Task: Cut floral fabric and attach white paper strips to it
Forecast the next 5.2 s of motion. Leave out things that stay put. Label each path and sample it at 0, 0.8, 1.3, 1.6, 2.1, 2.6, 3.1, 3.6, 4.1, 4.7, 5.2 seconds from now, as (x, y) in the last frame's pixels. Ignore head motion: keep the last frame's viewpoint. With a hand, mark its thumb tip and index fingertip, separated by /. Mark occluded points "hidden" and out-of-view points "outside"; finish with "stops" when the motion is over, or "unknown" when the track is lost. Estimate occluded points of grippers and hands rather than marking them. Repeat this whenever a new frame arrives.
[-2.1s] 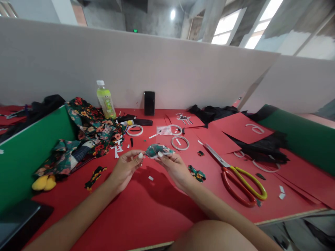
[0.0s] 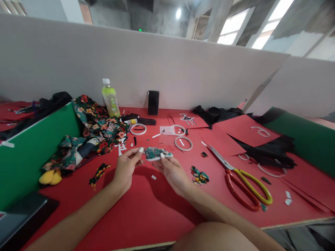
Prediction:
left hand: (146, 150)/(143, 149) (148, 164)/(155, 159) (147, 162)/(149, 147) (152, 166)/(158, 159) (144, 163)/(152, 158) (143, 163)/(151, 158) (152, 162)/(156, 158) (154, 163)/(156, 160) (153, 161)/(156, 162) stops
right hand: (161, 156)/(157, 155) (164, 153)/(159, 158) (165, 152)/(163, 155) (161, 157)/(159, 159) (164, 158)/(157, 161) (163, 157)/(161, 161) (160, 159)/(157, 163) (161, 162)/(155, 164) stops

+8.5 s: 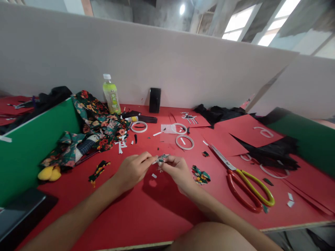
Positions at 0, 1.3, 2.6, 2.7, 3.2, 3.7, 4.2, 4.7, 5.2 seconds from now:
long white paper strip: hidden hidden (139, 144) (138, 144) (136, 136) stops
left hand: (149, 162)/(156, 159) (153, 160)/(155, 164) (132, 141)/(132, 145) (130, 140)/(131, 144) (126, 140)/(125, 133) (145, 148)/(145, 143) (144, 148)/(148, 146) (148, 150)/(147, 152) (155, 159)/(155, 163)
right hand: (159, 164)/(159, 167) (158, 163)/(161, 168) (166, 166)/(161, 159) (168, 168)/(161, 158) (170, 169)/(158, 153) (171, 170)/(158, 152) (169, 170)/(158, 154) (163, 168)/(156, 150) (157, 168)/(160, 141)

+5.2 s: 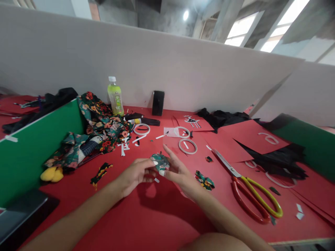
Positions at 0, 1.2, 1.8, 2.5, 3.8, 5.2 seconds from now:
small green floral fabric piece: (161, 163) (152, 158) (158, 170) (163, 161) (153, 165) (165, 166)
short white paper strip: hidden hidden (162, 154) (173, 155) (160, 163) hidden
left hand: (159, 163)/(159, 167) (156, 160)/(156, 160) (159, 182)/(166, 162) (156, 164)/(158, 152) (154, 171)/(156, 146) (159, 166)/(166, 160)
right hand: (161, 172)/(163, 144) (167, 160)/(168, 144) (164, 165)/(165, 146) (168, 158)/(173, 143) (165, 164)/(162, 152) (168, 164)/(170, 142)

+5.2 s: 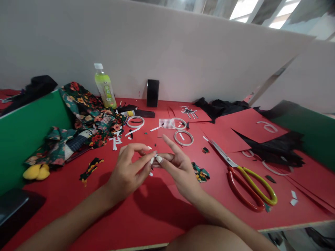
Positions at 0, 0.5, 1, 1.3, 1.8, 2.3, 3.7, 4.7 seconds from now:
small green floral fabric piece: (155, 160) (155, 159) (156, 159) (157, 158) (155, 160) (155, 159) (153, 161) (153, 153)
left hand: (149, 160)/(156, 153) (148, 161)/(156, 154) (149, 161)/(157, 154) (148, 161)/(156, 158) (149, 158)/(154, 161) (148, 160)/(157, 157) (148, 160)/(155, 159) (143, 148)/(144, 149)
right hand: (158, 158)/(162, 134) (158, 157)/(161, 136) (159, 158)/(162, 133) (160, 163)/(162, 135) (158, 165)/(161, 136) (157, 161)/(165, 133) (157, 164)/(162, 135) (156, 159)/(161, 134)

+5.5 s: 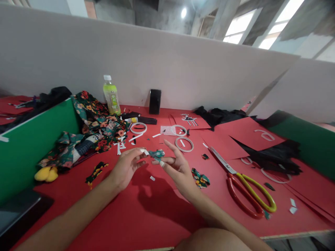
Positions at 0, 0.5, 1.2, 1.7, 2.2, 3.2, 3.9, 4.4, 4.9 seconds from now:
small green floral fabric piece: (157, 155) (158, 156) (158, 179) (158, 170) (155, 168) (154, 163) (155, 160) (149, 176) (152, 175)
left hand: (143, 150)/(143, 151) (125, 141)/(123, 147) (148, 153)/(161, 156) (154, 178)/(159, 150) (153, 173)/(159, 149) (149, 168)/(152, 141) (151, 164)/(154, 150) (151, 166)/(153, 149) (150, 171)/(154, 151)
right hand: (161, 161)/(164, 141) (166, 163)/(165, 142) (172, 178)/(154, 150) (178, 166)/(158, 146) (174, 151)/(166, 148) (161, 159)/(161, 153) (160, 157)/(161, 153) (153, 167)/(156, 156) (153, 168)/(155, 154)

